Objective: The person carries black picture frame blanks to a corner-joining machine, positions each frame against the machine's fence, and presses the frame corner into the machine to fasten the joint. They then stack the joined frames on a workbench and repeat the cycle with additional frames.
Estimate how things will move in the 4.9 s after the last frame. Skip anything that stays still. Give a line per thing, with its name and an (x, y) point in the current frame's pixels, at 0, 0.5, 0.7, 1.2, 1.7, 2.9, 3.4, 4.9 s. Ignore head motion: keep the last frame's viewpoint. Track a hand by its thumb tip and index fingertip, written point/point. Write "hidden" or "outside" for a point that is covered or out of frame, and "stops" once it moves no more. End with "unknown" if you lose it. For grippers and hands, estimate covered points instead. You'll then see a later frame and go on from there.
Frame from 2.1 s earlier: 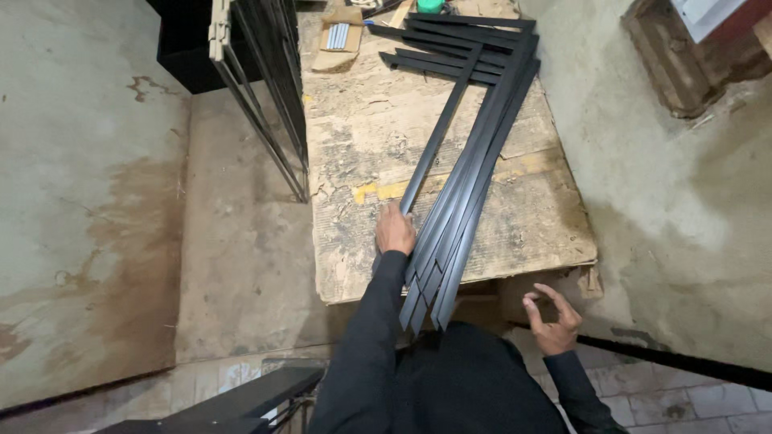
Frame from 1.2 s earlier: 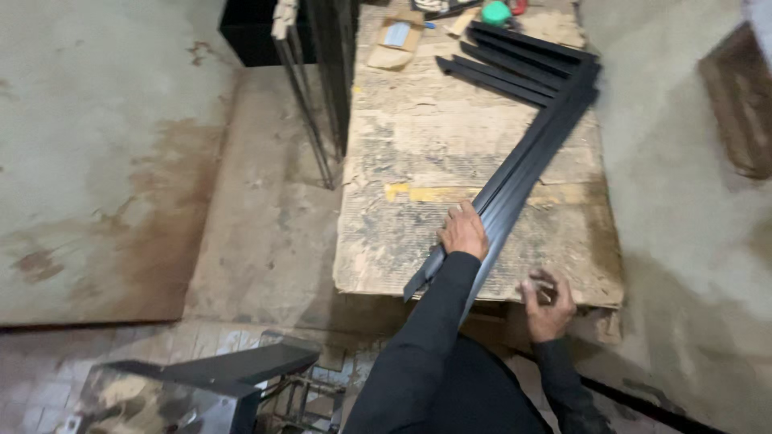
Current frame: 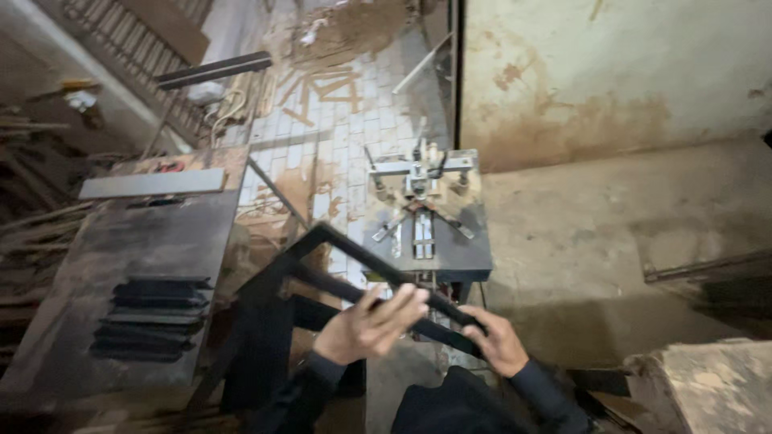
black L-shaped frame half: (332, 285) (311, 336) (319, 294) (343, 294) (348, 285) (326, 316) (320, 324) (484, 346)
black L-shaped frame half: (380, 268) (500, 243) (497, 317) (483, 348) (490, 334) (483, 337) (492, 327) (325, 311)
left hand: (395, 321)/(416, 303) (215, 383)/(229, 351) (264, 353)/(266, 324) (328, 312)/(326, 294) (354, 286)/(353, 267) outside outside (371, 280)/(368, 261)
right hand: (468, 327)/(464, 308) (510, 256)/(524, 238) (512, 281)/(520, 274) (510, 283)/(519, 280) (505, 264)/(510, 262) (503, 260)/(503, 264) (389, 289)/(397, 251) (510, 269)/(518, 266)

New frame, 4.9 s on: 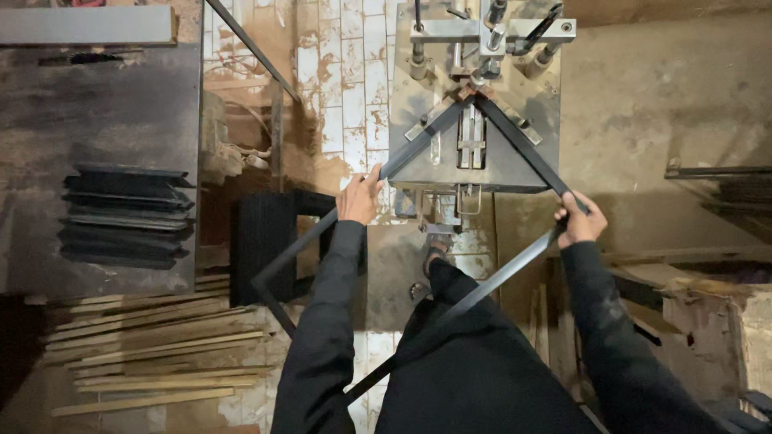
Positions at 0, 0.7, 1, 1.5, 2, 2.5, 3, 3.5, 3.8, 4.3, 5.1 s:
black L-shaped frame half: (519, 263) (526, 253) (523, 260) (509, 276) (382, 298) (340, 256) (304, 242) hidden hidden hidden hidden
black L-shaped frame half: (332, 218) (337, 219) (337, 224) (343, 231) (355, 329) (352, 261) (325, 260) hidden hidden hidden hidden
black L-shaped frame half: hidden hidden hidden hidden hidden hidden hidden hidden outside outside (762, 151)
left hand: (385, 178)/(382, 154) (391, 178)/(389, 154) (393, 181)/(389, 156) (335, 253)/(315, 221) (327, 333)/(333, 315) (332, 278)/(325, 270) (305, 257)/(295, 247) (537, 297)/(541, 277) outside outside (730, 346)/outside
right hand: (566, 175)/(574, 170) (562, 169)/(566, 167) (562, 172)/(566, 171) (522, 228)/(522, 220) (390, 289)/(387, 273) (515, 274)/(536, 251) (564, 314)/(594, 300) (617, 395)/(627, 388) outside outside (654, 286)/(661, 262)

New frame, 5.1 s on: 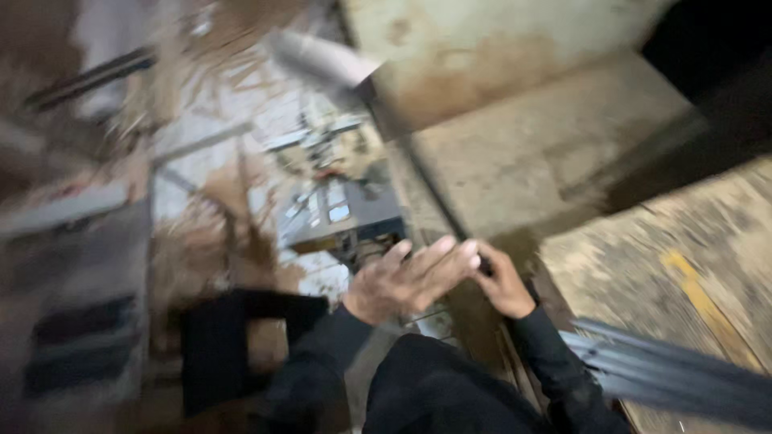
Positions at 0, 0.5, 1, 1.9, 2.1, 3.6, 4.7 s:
black L-shaped frame half: (416, 163) (194, 305) outside (238, 280) (240, 275) (250, 314) (223, 208)
black L-shaped frame half: (404, 142) (204, 294) (374, 148) (383, 284) (385, 284) (405, 283) (240, 391)
left hand: (441, 273)/(457, 255) (290, 312)/(290, 294) (91, 403)/(86, 390) (249, 304)/(245, 287) (254, 294)/(248, 278) (271, 407)/(235, 419) (187, 397)/(159, 400)
right hand: (463, 269)/(463, 251) (364, 323)/(358, 292) (399, 209)/(395, 193) (410, 227)/(420, 222) (411, 222)/(421, 218) (419, 215)/(419, 212) (289, 260)/(293, 258)

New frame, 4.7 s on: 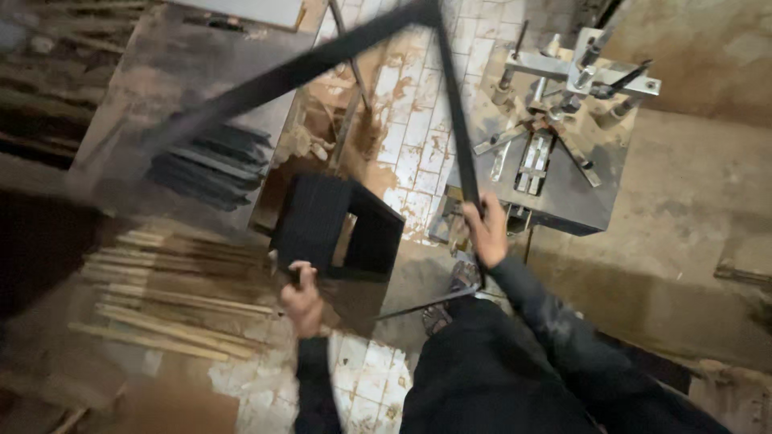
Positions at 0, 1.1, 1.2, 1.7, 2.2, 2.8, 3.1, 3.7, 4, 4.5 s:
black L-shaped frame half: (456, 115) (558, 293) (562, 293) (567, 295) (548, 306) (395, 287) (378, 254) (356, 222) hidden hidden
black L-shaped frame half: (380, 317) (388, 210) (388, 213) (386, 219) (362, 241) (372, 310) (398, 271) (368, 251) hidden hidden
left hand: (301, 264)/(277, 251) (450, 187)/(453, 165) (450, 190)/(453, 168) (453, 195)/(455, 172) (401, 226)/(412, 196) (345, 303)/(354, 288) (362, 282)/(359, 273) (352, 239)/(347, 228) (466, 281)/(466, 271) outside
right hand: (463, 200)/(465, 198) (617, 224)/(623, 223) (616, 227)/(620, 227) (611, 232)/(616, 232) (599, 239)/(592, 246) (417, 281)/(418, 254) (501, 288)/(520, 264) (562, 384)/(585, 372) (579, 427)/(592, 417) outside

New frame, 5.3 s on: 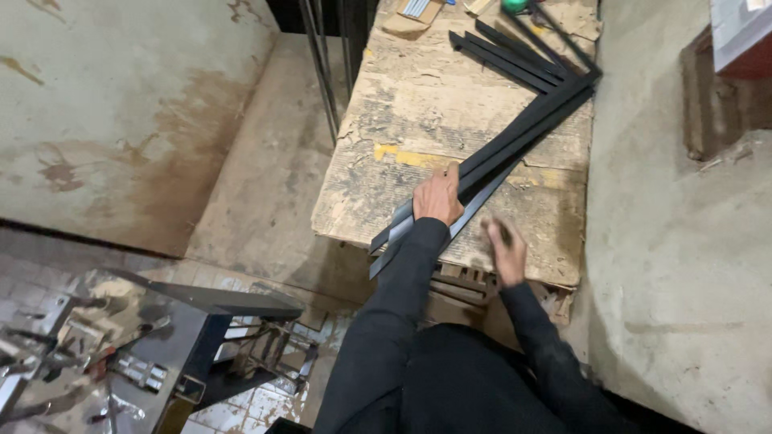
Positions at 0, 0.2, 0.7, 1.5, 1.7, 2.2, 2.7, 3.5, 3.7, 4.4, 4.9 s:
black L-shaped frame half: (513, 135) (525, 119) (347, 120) outside outside outside outside outside outside outside outside
black L-shaped frame half: (531, 135) (539, 124) (384, 102) (141, 263) (208, 297) (271, 379) (261, 370) (258, 358) (258, 358) (263, 372) outside
left hand: (452, 197)/(451, 170) (449, 212)/(444, 173) (380, 281)/(348, 250) outside outside outside outside outside outside outside outside
right hand: (491, 217)/(492, 201) (500, 145)/(474, 145) (365, 223)/(365, 228) (255, 322)/(230, 311) (210, 306)/(192, 273) (225, 330)/(232, 315) (203, 315)/(208, 301) (198, 320)/(200, 312) (199, 322)/(200, 314) (204, 311)/(204, 308) outside

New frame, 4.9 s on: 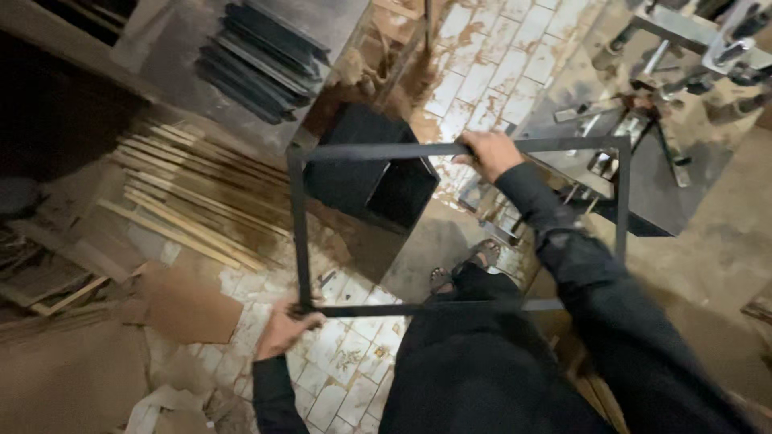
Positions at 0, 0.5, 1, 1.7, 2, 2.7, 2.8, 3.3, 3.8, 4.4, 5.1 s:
black L-shaped frame half: (386, 152) (599, 181) (579, 299) (613, 287) (608, 292) (491, 232) (464, 246) (419, 198) (408, 170) hidden hidden
black L-shaped frame half: (531, 305) (383, 112) (440, 157) (450, 160) (442, 168) (459, 212) (438, 251) (425, 219) (417, 196) hidden hidden
left hand: (324, 315)/(321, 293) (387, 140)/(371, 116) (519, 151)/(531, 125) (524, 152)/(533, 128) (524, 155)/(527, 135) (425, 220)/(433, 187) (406, 231)/(423, 211) (400, 219)/(397, 209) (401, 190)/(392, 167) outside outside
right hand: (442, 160)/(450, 137) (548, 215)/(552, 201) (675, 253)/(686, 250) (696, 231)/(700, 231) (690, 240)/(697, 237) (534, 265)/(538, 253) (493, 260)/(494, 246) (572, 301)/(606, 289) (588, 392)/(616, 392) outside outside

